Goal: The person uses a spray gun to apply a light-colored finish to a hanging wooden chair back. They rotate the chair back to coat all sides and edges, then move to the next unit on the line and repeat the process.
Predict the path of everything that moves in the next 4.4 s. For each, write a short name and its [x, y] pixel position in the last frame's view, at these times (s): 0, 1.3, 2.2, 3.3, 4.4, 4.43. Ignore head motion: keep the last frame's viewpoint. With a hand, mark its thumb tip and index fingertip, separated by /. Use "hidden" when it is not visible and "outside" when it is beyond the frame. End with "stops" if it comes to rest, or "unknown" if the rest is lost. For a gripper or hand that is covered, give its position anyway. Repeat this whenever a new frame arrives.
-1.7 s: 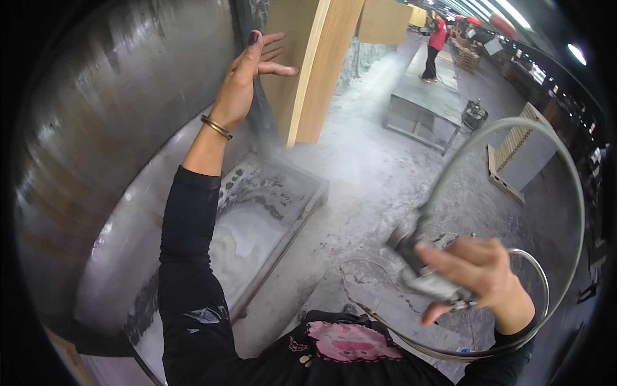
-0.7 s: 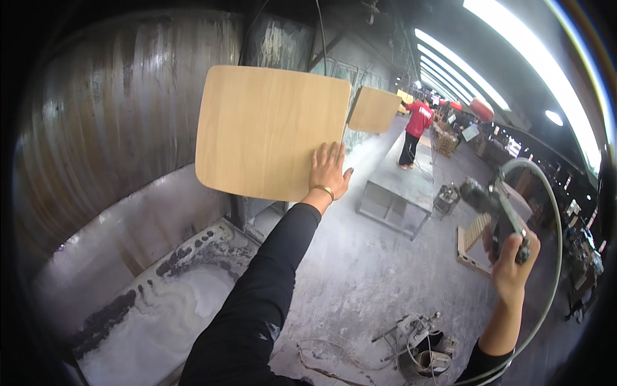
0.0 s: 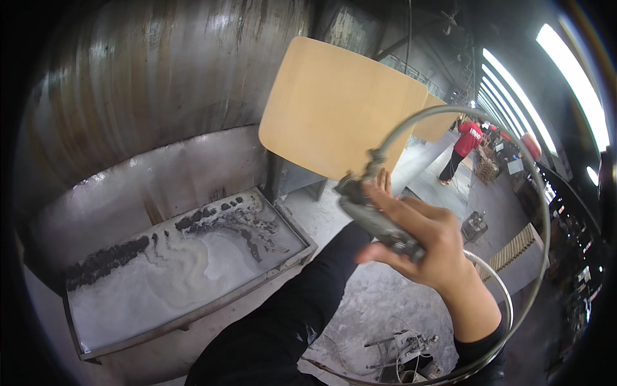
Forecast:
metal spray gun with hose: [376, 217] [411, 200] [454, 248] [160, 374] [133, 343] [126, 341]
light wooden chair panel with frame: [339, 111] [351, 118] [367, 123] stops
left hand: [395, 200]/[386, 176] [401, 220]/[395, 197] [400, 265]/[386, 266] unknown
right hand: [360, 261]/[374, 194] [399, 223]/[405, 187] [441, 270]/[455, 227] [170, 378]/[172, 379] [150, 339]/[134, 350] [144, 336]/[128, 347]

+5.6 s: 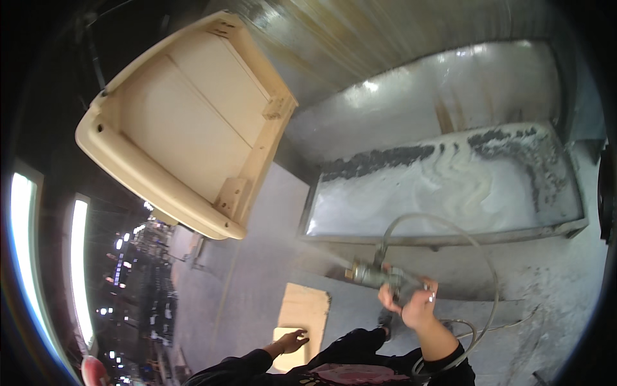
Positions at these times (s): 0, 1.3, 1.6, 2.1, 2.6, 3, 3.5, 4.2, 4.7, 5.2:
metal spray gun with hose: [384, 278] [460, 57] [525, 87] [473, 155] [456, 344] outside hidden hidden hidden hidden
light wooden chair panel with frame: [188, 125] [188, 125] [206, 116] [198, 111] [201, 103] [205, 113] [172, 126] [197, 50] [246, 59] [270, 54]
left hand: [309, 341]/[305, 332] [216, 275]/[210, 264] [217, 241]/[216, 226] [216, 231]/[220, 220] [223, 228]/[225, 220] [191, 241]/[228, 227] [188, 275]/[244, 267] [301, 302]/[378, 228] [392, 209]/[384, 157] [367, 161]/[350, 119]
right hand: [429, 286]/[382, 271] outside/[449, 45] unknown

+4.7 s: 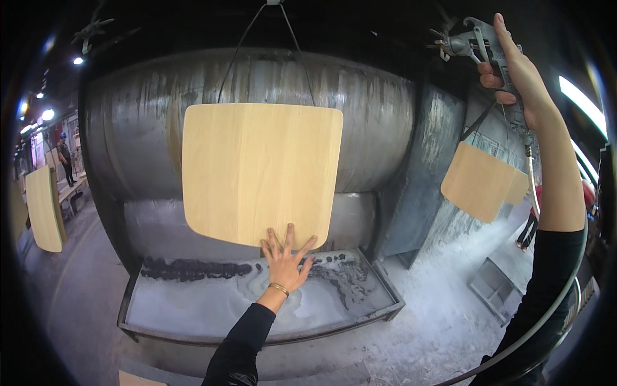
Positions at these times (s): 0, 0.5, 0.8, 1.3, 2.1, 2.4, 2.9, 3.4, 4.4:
metal spray gun with hose: [484, 58] [342, 23] [302, 1] [494, 238] [280, 351] [390, 352] [483, 235] [462, 263] [433, 282]
light wooden chair panel with frame: [262, 174] [243, 166] [255, 165] [280, 170] [293, 176] [293, 176] [294, 171] [302, 177] [299, 178]
left hand: [309, 257]/[312, 237] [277, 246]/[278, 223] [286, 244]/[286, 221] [305, 256]/[305, 232] [91, 294]/[58, 240] [170, 232]/[162, 205] [210, 180]/[219, 179] [221, 186]/[242, 194] [230, 201]/[261, 210]
right hand: [495, 21]/[496, 62] outside/[338, 23] outside [521, 222]/[489, 233] [300, 342]/[281, 347] [407, 350]/[391, 345] [513, 230]/[480, 230] [494, 235]/[458, 258] [456, 236]/[432, 268]

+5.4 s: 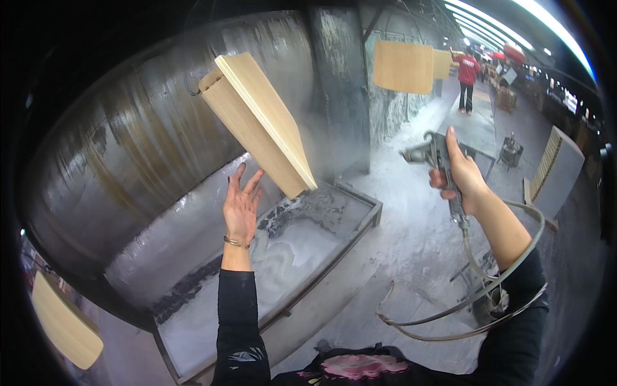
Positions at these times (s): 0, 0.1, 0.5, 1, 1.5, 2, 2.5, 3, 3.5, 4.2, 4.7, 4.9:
metal spray gun with hose: [440, 164] [445, 181] [462, 186] [461, 120] [419, 136] [364, 134] [416, 96] outside [389, 89] [379, 112] [326, 119] [342, 97]
light wooden chair panel with frame: [256, 124] [263, 123] [290, 113] [289, 88] [278, 88] [271, 92] [265, 96] stops
left hand: [227, 178]/[246, 165] [232, 176]/[250, 164] [264, 158]/[278, 151] [312, 129]/[316, 125] [331, 115]/[322, 108] [336, 115]/[319, 105] [298, 193]/[294, 177] [221, 185]/[212, 179] [192, 181]/[188, 176] [275, 323]/[270, 320] [252, 303]/[250, 299] [245, 298]/[244, 296]
right hand: [449, 119]/[432, 154] [453, 134]/[440, 169] [485, 157]/[458, 183] [490, 109]/[458, 124] [436, 122]/[415, 139] [382, 126]/[354, 135] [428, 89]/[413, 102] outside [421, 79]/[389, 100] [392, 97]/[383, 122] [313, 116]/[336, 124] [326, 106]/[345, 91]

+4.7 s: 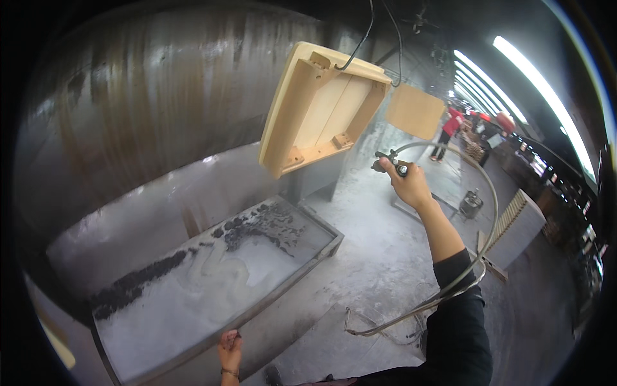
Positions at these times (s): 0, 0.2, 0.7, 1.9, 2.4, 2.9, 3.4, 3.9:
metal spray gun with hose: [389, 164] [421, 152] [467, 90] outside outside outside outside outside
left hand: [238, 337]/[235, 332] [226, 329]/[223, 325] [235, 310]/[235, 307] outside outside outside outside outside
right hand: [384, 158]/[393, 170] [406, 155]/[420, 145] [440, 101]/[453, 88] outside outside outside outside [276, 383]/outside

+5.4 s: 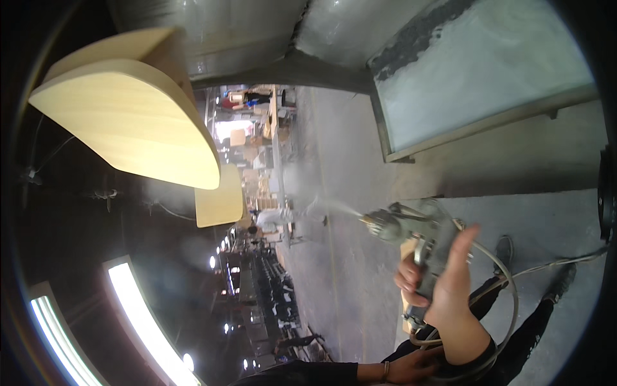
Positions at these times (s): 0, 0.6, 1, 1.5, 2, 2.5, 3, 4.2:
metal spray gun with hose: [419, 241] [456, 292] hidden hidden hidden hidden [114, 337] hidden
left hand: [434, 369]/[450, 350] outside unknown
right hand: [482, 218]/[413, 255] [529, 227]/[457, 265] unknown

